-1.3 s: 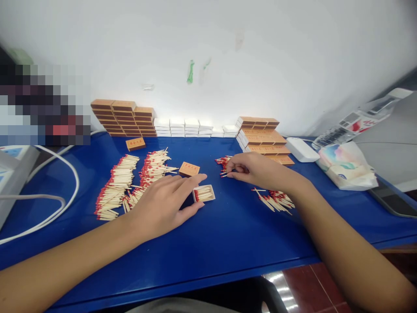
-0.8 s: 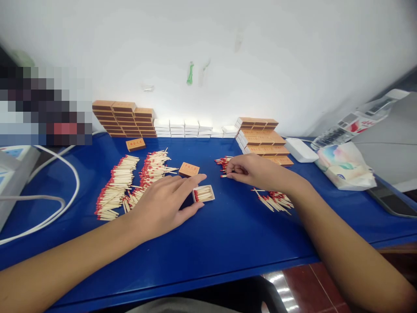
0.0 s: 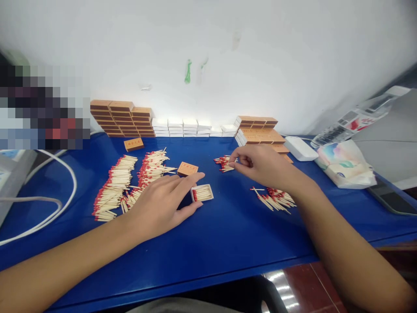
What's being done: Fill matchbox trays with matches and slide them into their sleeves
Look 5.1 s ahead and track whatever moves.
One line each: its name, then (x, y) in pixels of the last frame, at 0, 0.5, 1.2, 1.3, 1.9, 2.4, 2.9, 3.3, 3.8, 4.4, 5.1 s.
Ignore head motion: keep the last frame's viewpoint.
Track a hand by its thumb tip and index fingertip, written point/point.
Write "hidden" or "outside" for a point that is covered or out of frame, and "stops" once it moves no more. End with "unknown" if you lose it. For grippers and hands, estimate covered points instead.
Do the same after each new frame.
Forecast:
pinch of red-tipped matches: (228, 170) (227, 172) (229, 174) (229, 175) (200, 189) hidden hidden hidden hidden hidden hidden
pinch of red-tipped matches: hidden hidden hidden hidden hidden (229, 170) (229, 171) (229, 172) (229, 174) (201, 187) hidden
right hand: (231, 164)/(232, 167) (231, 172)/(233, 175) (233, 174)/(234, 177) (234, 174)/(235, 178) (208, 191)/(208, 195) (236, 165)/(236, 169) (234, 168)/(234, 171) (234, 172)/(235, 174) (234, 172)/(234, 176) (210, 187)/(209, 192) (233, 169)/(233, 171)

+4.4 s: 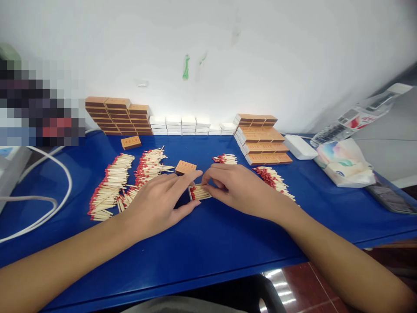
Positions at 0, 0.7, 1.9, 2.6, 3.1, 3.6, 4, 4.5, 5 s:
pinch of red-tipped matches: hidden (228, 168) (226, 173) (224, 174) (198, 186) hidden hidden hidden hidden
right hand: (208, 186)/(207, 191) (232, 167)/(231, 170) (227, 174)/(230, 175) (222, 172)/(230, 177) (201, 185)/(201, 187) (231, 162)/(231, 166) (230, 169)/(233, 173) (229, 171)/(232, 174) (227, 171)/(232, 174)

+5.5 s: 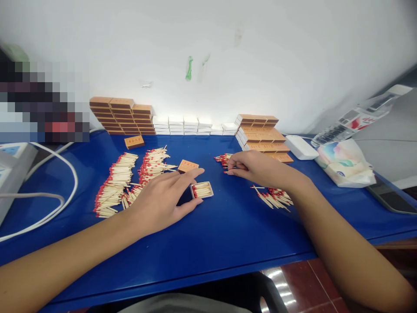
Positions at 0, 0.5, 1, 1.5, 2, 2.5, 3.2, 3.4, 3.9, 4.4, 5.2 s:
pinch of red-tipped matches: (229, 172) (201, 192) (200, 194) hidden hidden hidden hidden hidden hidden hidden hidden
pinch of red-tipped matches: hidden hidden hidden (229, 167) (229, 168) (229, 171) (229, 174) (228, 173) (229, 174) (228, 175) (203, 192)
right hand: (227, 170)/(233, 175) (204, 192)/(206, 195) (202, 194)/(206, 197) (232, 162)/(231, 165) (230, 168)/(233, 172) (231, 171)/(235, 175) (231, 175)/(238, 179) (229, 175)/(239, 179) (228, 176)/(236, 178) (229, 176)/(236, 181) (209, 191)/(211, 196)

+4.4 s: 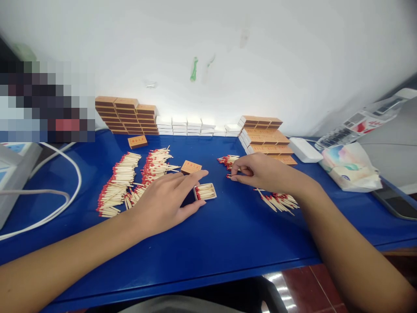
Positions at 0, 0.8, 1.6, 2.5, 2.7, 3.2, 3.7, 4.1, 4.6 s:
pinch of red-tipped matches: (231, 177) (206, 193) (206, 194) hidden hidden hidden hidden hidden hidden
pinch of red-tipped matches: hidden hidden hidden (234, 175) (234, 175) (233, 174) (233, 176) (227, 177) (205, 191)
right hand: (233, 177)/(239, 182) (212, 192)/(214, 197) (213, 194)/(218, 199) (239, 172)/(241, 175) (241, 170)/(242, 173) (238, 175)/(241, 179) (237, 177)/(242, 178) (230, 178)/(235, 182) (215, 191)/(216, 196)

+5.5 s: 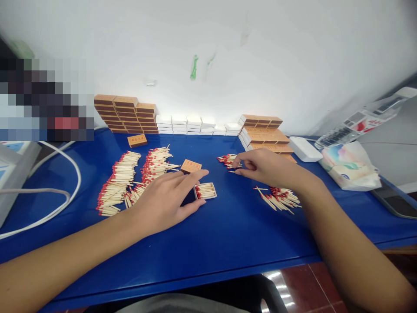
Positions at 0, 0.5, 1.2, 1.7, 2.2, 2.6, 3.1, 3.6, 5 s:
pinch of red-tipped matches: (234, 171) (234, 171) (234, 171) (234, 170) (236, 171) (232, 173) (233, 175) (230, 173) (205, 186)
right hand: (237, 171)/(236, 172) (236, 171)/(236, 172) (236, 171)/(236, 171) (235, 172)/(235, 173) (235, 173)/(239, 176) (233, 171)/(238, 176) (235, 175)/(242, 178) (229, 173)/(239, 178) (211, 187)/(211, 188)

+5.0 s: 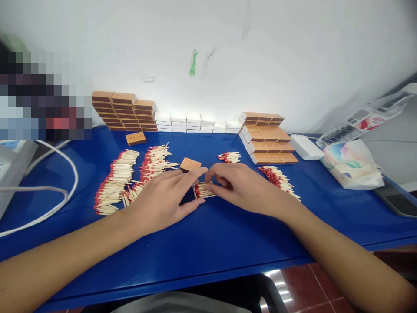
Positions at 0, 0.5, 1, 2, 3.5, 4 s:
left hand: (200, 197)/(206, 171) (202, 196)/(200, 194) (202, 197)/(201, 193) (204, 199)/(205, 192) stops

